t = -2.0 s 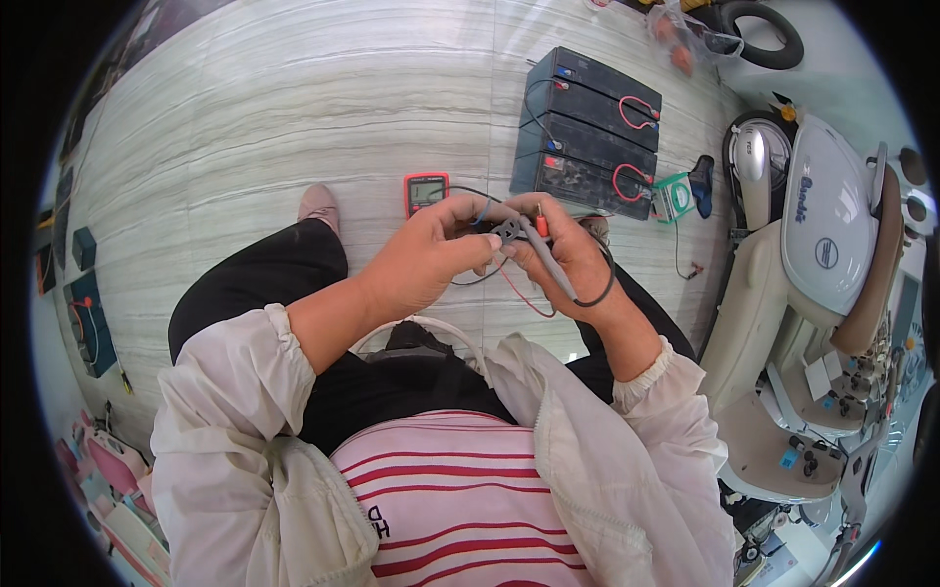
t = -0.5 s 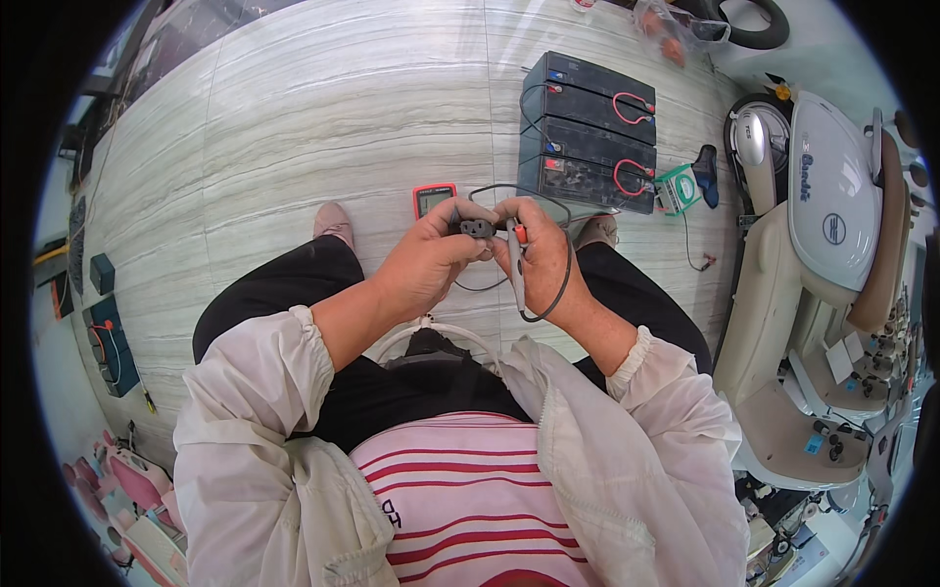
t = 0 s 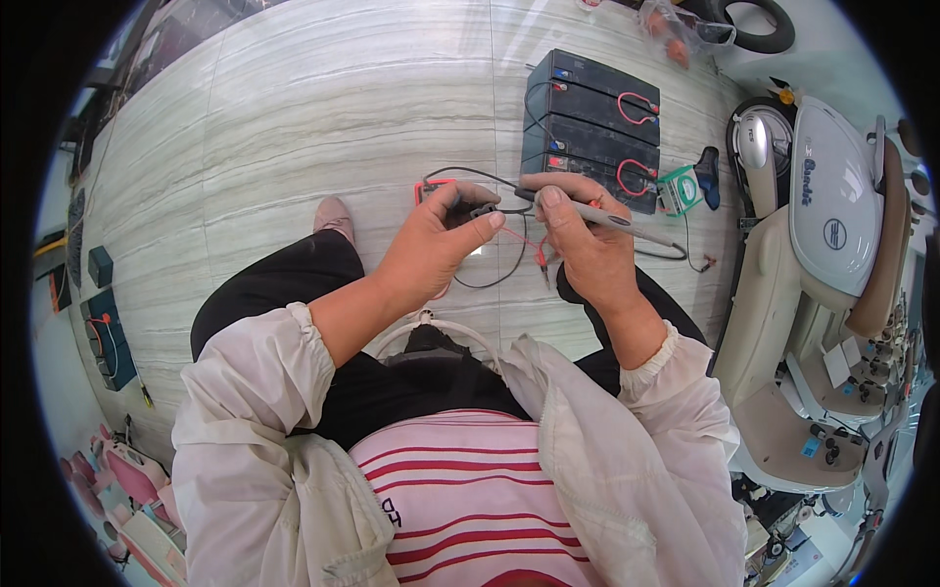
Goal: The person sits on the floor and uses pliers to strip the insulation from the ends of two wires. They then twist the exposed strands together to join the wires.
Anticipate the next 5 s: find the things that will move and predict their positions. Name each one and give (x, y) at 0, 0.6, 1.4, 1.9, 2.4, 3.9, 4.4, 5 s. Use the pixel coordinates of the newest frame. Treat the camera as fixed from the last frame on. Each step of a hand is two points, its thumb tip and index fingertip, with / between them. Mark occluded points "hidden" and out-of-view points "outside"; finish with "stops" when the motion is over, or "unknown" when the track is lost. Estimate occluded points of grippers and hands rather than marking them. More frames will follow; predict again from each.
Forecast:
black power cable with plug: (479, 214) (487, 218) (478, 221) (492, 216) (494, 216) (489, 244) (505, 254) (503, 305)
gray test probe with black lead: (590, 214) (581, 237) (580, 224) (603, 211) (595, 215) (600, 264) (598, 283) (599, 320)
red test probe with red lead: (542, 257) (567, 223) (550, 273) (546, 257) (548, 263) (549, 269) hidden hidden
left hand: (501, 219)/(495, 204) (507, 226)/(506, 206) (505, 225)/(505, 219) (512, 231)/(508, 211) (512, 232)/(510, 210) (516, 254)/(518, 253) (523, 271)/(525, 270) (523, 313)/(529, 313)
right hand: (535, 206)/(532, 193) (520, 218)/(533, 218) (517, 225)/(524, 217) (542, 215)/(544, 211) (534, 221)/(539, 218) (542, 228)/(526, 210) (535, 255)/(516, 238) (533, 302)/(510, 288)

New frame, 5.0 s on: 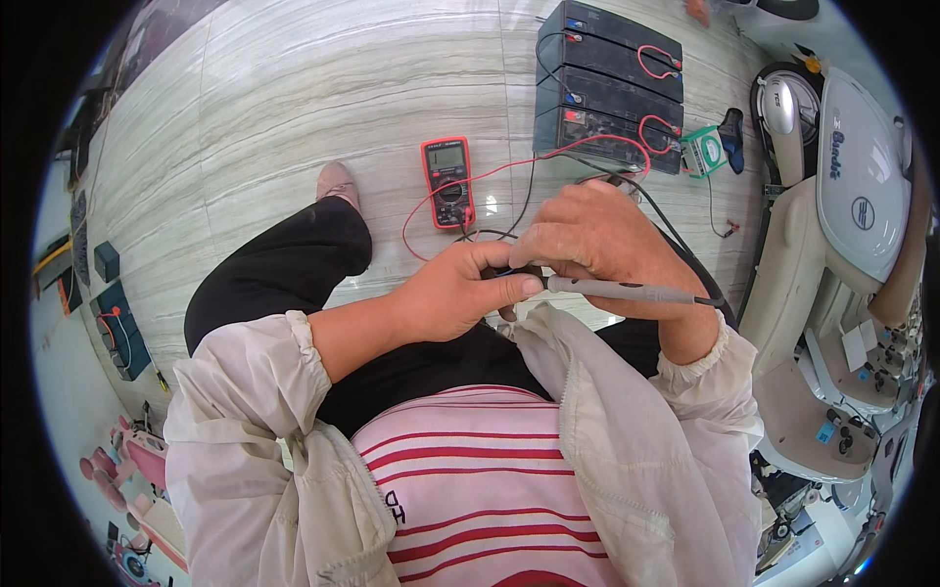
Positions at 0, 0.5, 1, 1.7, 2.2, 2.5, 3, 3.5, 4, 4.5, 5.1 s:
black power cable with plug: (517, 273) (513, 262) (516, 262) (513, 256) (515, 253) (509, 225) (503, 207) (485, 205) (505, 260) stops
gray test probe with black lead: (624, 291) (625, 280) (624, 284) (624, 278) (620, 268) (607, 190) (606, 189) (597, 197) (613, 300) stops
left hand: (539, 282)/(546, 281) (538, 273)/(543, 270) (538, 275)/(547, 272) (537, 271)/(542, 272) (533, 263)/(540, 261) (515, 216)/(525, 226) (509, 217)/(523, 201) (501, 202)/(505, 201) (530, 274)/(529, 271) (534, 270)/(537, 260) (532, 275)/(535, 266)
right hand: (550, 271)/(524, 255) (548, 255)/(518, 238) (553, 259)/(516, 247) (548, 251)/(514, 228) (558, 248)/(516, 223) (565, 217)/(545, 202) (551, 208)/(547, 203) (548, 212)/(536, 196) (538, 241)/(537, 223) (532, 252)/(512, 233) (543, 254)/(514, 240)

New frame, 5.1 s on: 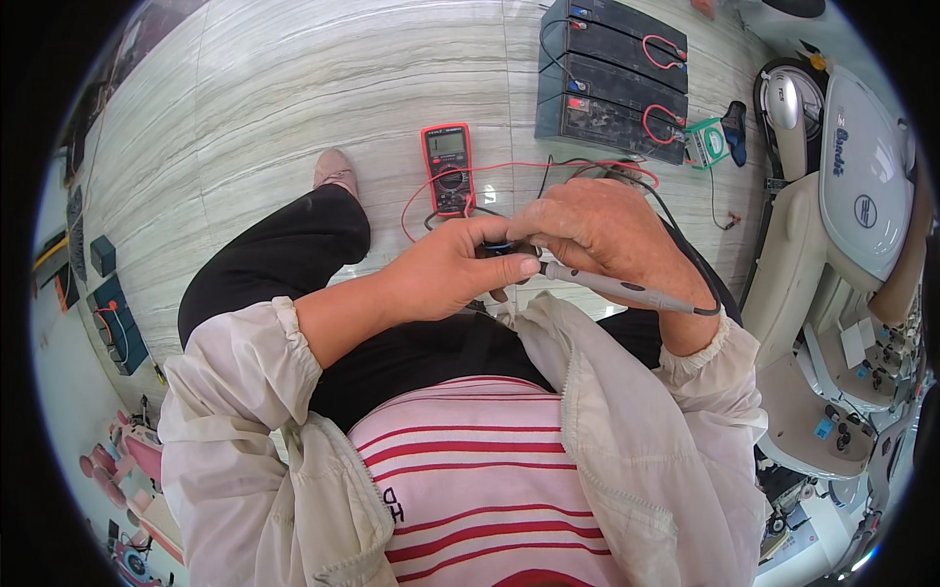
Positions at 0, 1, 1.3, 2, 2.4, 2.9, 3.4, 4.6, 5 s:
black power cable with plug: (510, 249) (508, 257) (501, 209) (497, 193) (500, 193) (495, 194) (517, 274) (485, 204) (455, 161)
gray test probe with black lead: (617, 288) (621, 306) (605, 190) (646, 170) (620, 194) (614, 162) (613, 340) (593, 152) (639, 148)
red test probe with red lead: hidden (538, 195) (557, 196) (560, 215) (569, 206) (580, 195) (518, 206) (551, 179) (699, 348)
left hand: (536, 263)/(540, 253) (536, 272)/(534, 269) (520, 207)/(525, 211) (505, 219)/(507, 180) (518, 220)/(518, 182) (522, 206)/(517, 186) (531, 312)/(533, 280) (514, 218)/(513, 210) (478, 184)/(473, 157)
right hand: (548, 241)/(519, 226) (539, 206)/(527, 179) (549, 226)/(529, 198) (574, 187)/(566, 189) (543, 208)/(532, 203) (566, 186)/(537, 177) (533, 199)/(518, 184) (544, 192)/(515, 153) (619, 118)/(595, 148)

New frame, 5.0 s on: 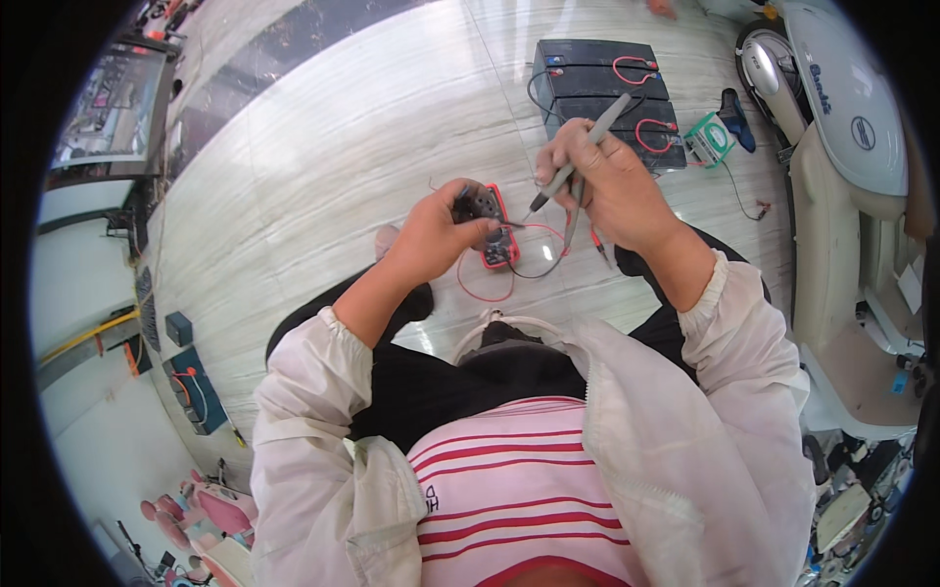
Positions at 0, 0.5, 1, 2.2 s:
black power cable with plug: (476, 207) (349, 118) (413, 105) (327, 80)
gray test probe with black lead: (582, 151) (536, 250) stops
red test probe with red lead: (596, 239) (615, 299) stops
left hand: (495, 220)/(489, 202) (322, 111)/(352, 84) (387, 89)/(424, 82) (302, 76)/(342, 40)
right hand: (565, 136)/(558, 164) (555, 182)/(566, 165) (517, 130)/(510, 131) unknown

